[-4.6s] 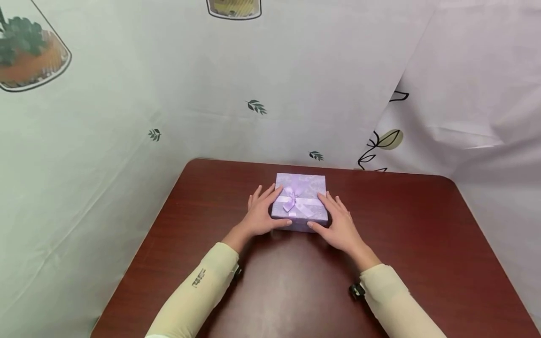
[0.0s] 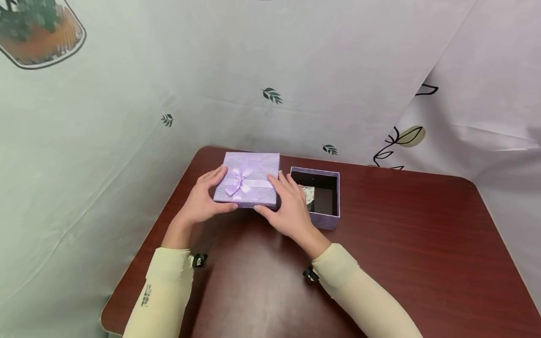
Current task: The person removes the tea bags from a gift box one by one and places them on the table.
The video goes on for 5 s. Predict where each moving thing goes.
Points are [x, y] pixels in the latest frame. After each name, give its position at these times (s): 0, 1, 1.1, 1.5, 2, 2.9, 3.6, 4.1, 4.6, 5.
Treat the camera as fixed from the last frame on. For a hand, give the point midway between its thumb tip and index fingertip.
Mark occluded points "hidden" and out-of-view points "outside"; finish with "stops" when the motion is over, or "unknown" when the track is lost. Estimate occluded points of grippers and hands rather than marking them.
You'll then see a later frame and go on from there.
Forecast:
purple gift box lid with bow: [249, 178] [233, 184] [233, 184] [232, 187] [233, 190] [233, 196] [233, 198] stops
left hand: [226, 187] [210, 193] [211, 194] [210, 196] [211, 200] [212, 205] [213, 206] [214, 205] [220, 197] [229, 194]

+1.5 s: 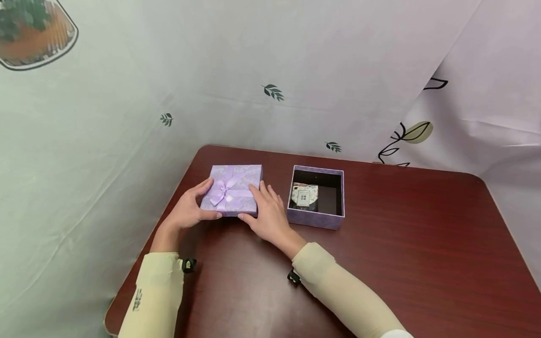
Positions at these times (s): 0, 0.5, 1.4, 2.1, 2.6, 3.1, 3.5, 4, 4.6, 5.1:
purple gift box lid with bow: [233, 189] [235, 192] [235, 198] [235, 200] [237, 201] stops
left hand: [211, 197] [212, 200] [214, 205] [215, 207] [216, 206] [222, 198] [230, 195] [248, 192] [269, 192] [281, 193]

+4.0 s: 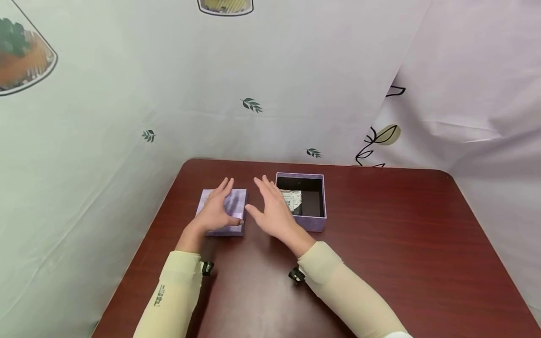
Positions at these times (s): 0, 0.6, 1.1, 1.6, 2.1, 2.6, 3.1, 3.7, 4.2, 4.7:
left hand: [232, 200] [253, 199] [265, 199] [275, 202] [279, 203] [282, 203] unknown
right hand: [246, 193] [271, 187] [282, 188] [286, 191] [290, 197] [292, 200] [291, 200] [288, 200] [289, 203] [291, 198]

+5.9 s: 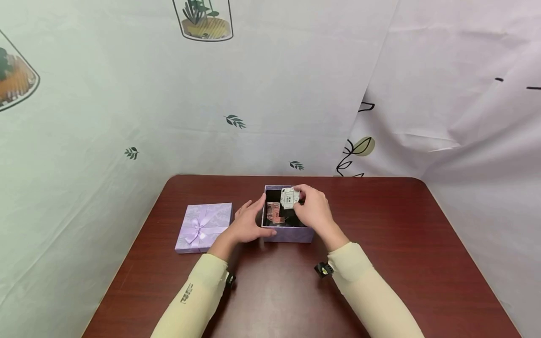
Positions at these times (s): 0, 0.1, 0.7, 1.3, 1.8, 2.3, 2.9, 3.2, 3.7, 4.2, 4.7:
white and black tea bag: [289, 201] [292, 200] [306, 197] [315, 197] [324, 199] [329, 201] [332, 208] [332, 210] stops
right hand: [292, 197] [295, 196] [311, 193] [322, 193] [332, 194] [338, 195] [340, 203] [339, 205] [339, 208] stops

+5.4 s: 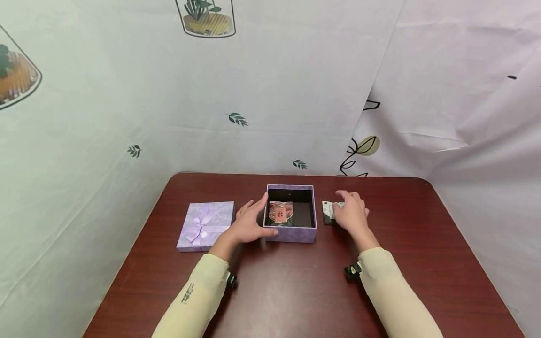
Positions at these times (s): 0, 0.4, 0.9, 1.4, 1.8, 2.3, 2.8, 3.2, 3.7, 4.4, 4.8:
right hand: [334, 199] [322, 194] [307, 193] [292, 199] [285, 207] [283, 212] [282, 213] [280, 213] [280, 214] [274, 210] [273, 210]

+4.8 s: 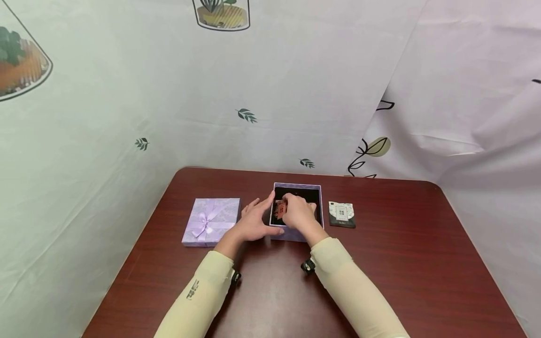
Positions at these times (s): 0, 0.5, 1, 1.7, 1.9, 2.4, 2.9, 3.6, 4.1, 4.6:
red patterned tea bag: [281, 209] [283, 208] [287, 205] [294, 201] [297, 199] [305, 198] [312, 197] [317, 198] [327, 198] [336, 200]
right hand: [279, 208] [282, 206] [284, 203] [291, 198] [295, 196] [304, 195] [312, 196] [319, 197] [329, 199] [340, 201]

